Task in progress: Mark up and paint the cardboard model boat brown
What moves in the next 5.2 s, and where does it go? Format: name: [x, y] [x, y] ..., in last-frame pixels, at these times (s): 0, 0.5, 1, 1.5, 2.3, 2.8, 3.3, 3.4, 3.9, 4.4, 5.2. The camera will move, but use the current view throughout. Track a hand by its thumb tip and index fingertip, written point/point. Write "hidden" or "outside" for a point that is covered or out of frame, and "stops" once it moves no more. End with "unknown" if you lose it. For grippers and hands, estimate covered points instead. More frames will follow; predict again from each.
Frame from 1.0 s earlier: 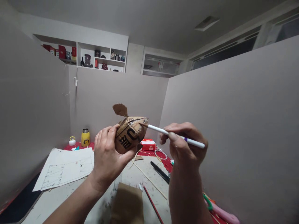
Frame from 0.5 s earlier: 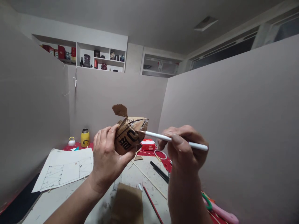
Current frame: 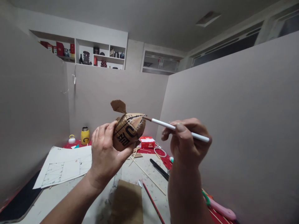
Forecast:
cardboard model boat: [128, 130] [117, 117] [124, 127] [124, 127] [124, 125] [122, 126] [120, 126] stops
white brush pen with brown tip: [177, 129] [196, 128] [158, 145] [139, 145] [184, 139] [163, 148] [166, 140] [168, 139] [162, 147] [165, 148] [175, 141]
left hand: [134, 142]/[119, 123] [124, 134]/[107, 114] [130, 140]/[114, 124] [128, 140]/[115, 124] [127, 137]/[116, 116] [125, 137]/[114, 118] [125, 137]/[111, 119] stops
right hand: [177, 126]/[174, 129] [190, 128]/[194, 122] [147, 144]/[148, 137] [136, 144]/[131, 138] [169, 135]/[172, 128] [155, 141]/[160, 132] [154, 138]/[157, 130] [155, 137]/[159, 129] [153, 141]/[158, 133] [155, 142]/[160, 134] [166, 138]/[169, 130]

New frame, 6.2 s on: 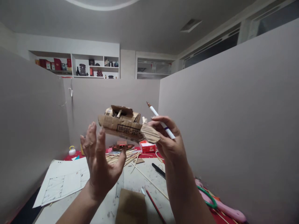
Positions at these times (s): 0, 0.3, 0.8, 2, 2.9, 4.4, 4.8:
cardboard model boat: [124, 124] [129, 127] [122, 137] [104, 130] [109, 132] stops
white brush pen with brown tip: [161, 121] [165, 118] [156, 121] [131, 139] [125, 148] [138, 144] [138, 143]
left hand: [121, 148]/[102, 128] [97, 133]/[97, 123] [106, 135]/[114, 134] [94, 130]/[95, 130] [101, 131]/[103, 131] [99, 133]/[101, 130] [99, 133]/[101, 131]
right hand: [150, 132]/[153, 121] [160, 130]/[161, 117] [151, 129]/[150, 116] [126, 144]/[123, 137] [120, 153]/[117, 144] [131, 145]/[129, 136] [132, 146]/[130, 139]

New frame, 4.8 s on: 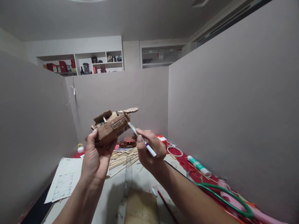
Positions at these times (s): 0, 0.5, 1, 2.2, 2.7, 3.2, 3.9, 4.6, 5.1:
cardboard model boat: [110, 128] [111, 128] [112, 128] [115, 128] [114, 128] [110, 125] [109, 124] [99, 120] [108, 124]
white brush pen with brown tip: [142, 139] [137, 147] [143, 139] [128, 157] [136, 147] [139, 139] [128, 145] [157, 146] [191, 148]
left hand: [98, 129]/[101, 128] [98, 130]/[101, 128] [100, 130]/[102, 128] [101, 131]/[106, 127] [100, 131]/[106, 127] [95, 130]/[103, 126] [93, 129]/[103, 124] [90, 129]/[89, 122] [116, 139]/[87, 124]
right hand: [135, 143]/[132, 135] [137, 143]/[134, 139] [138, 142]/[134, 137] [128, 157]/[122, 148] [133, 149]/[129, 142] [135, 144]/[132, 136] [129, 150]/[124, 145] unknown

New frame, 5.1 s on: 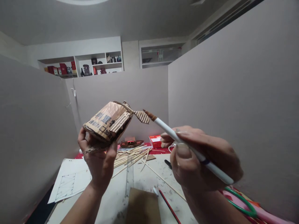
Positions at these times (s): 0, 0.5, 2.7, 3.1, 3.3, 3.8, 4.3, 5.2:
cardboard model boat: [107, 124] [113, 127] hidden hidden [135, 140] [143, 128] [140, 153] [115, 131]
white brush pen with brown tip: [188, 147] [180, 146] [177, 113] [162, 116] [161, 116] [173, 106] [157, 122] [183, 133]
left hand: [116, 139]/[87, 125] [124, 141]/[98, 126] unknown
right hand: [171, 145]/[181, 132] [162, 142]/[163, 135] [152, 131]/[161, 107] [143, 172]/[150, 108] [146, 171]/[149, 108] [152, 151]/[163, 100] [156, 174]/[147, 117] [170, 139]/[163, 118]

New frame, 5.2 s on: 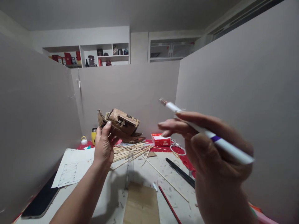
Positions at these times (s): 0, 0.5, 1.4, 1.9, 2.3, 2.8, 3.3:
cardboard model boat: [121, 124] [142, 145] [146, 155] [147, 157] [147, 158] [141, 168] [122, 144]
white brush pen with brown tip: [206, 131] [188, 119] [174, 125] [172, 125] [174, 124] [185, 118] [198, 117]
left hand: [111, 122]/[109, 122] [131, 133]/[131, 124] [135, 138]/[138, 130] [136, 139]/[139, 129] [135, 139]/[140, 128] [128, 137]/[139, 140] [114, 135]/[128, 137]
right hand: [188, 136]/[183, 113] [194, 108]/[182, 119] [178, 112]/[172, 127] [179, 112]/[171, 125] [180, 110]/[173, 123] [191, 105]/[181, 117] [203, 117]/[196, 114]

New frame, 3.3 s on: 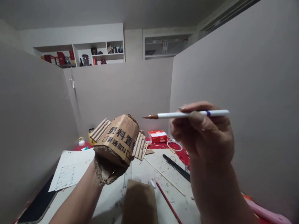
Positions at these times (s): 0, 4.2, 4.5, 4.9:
white brush pen with brown tip: [187, 114] [158, 134] [157, 145] [196, 122]
right hand: [191, 114]/[185, 112] [151, 141]/[150, 128] [148, 146]/[145, 134] [197, 122]/[188, 120]

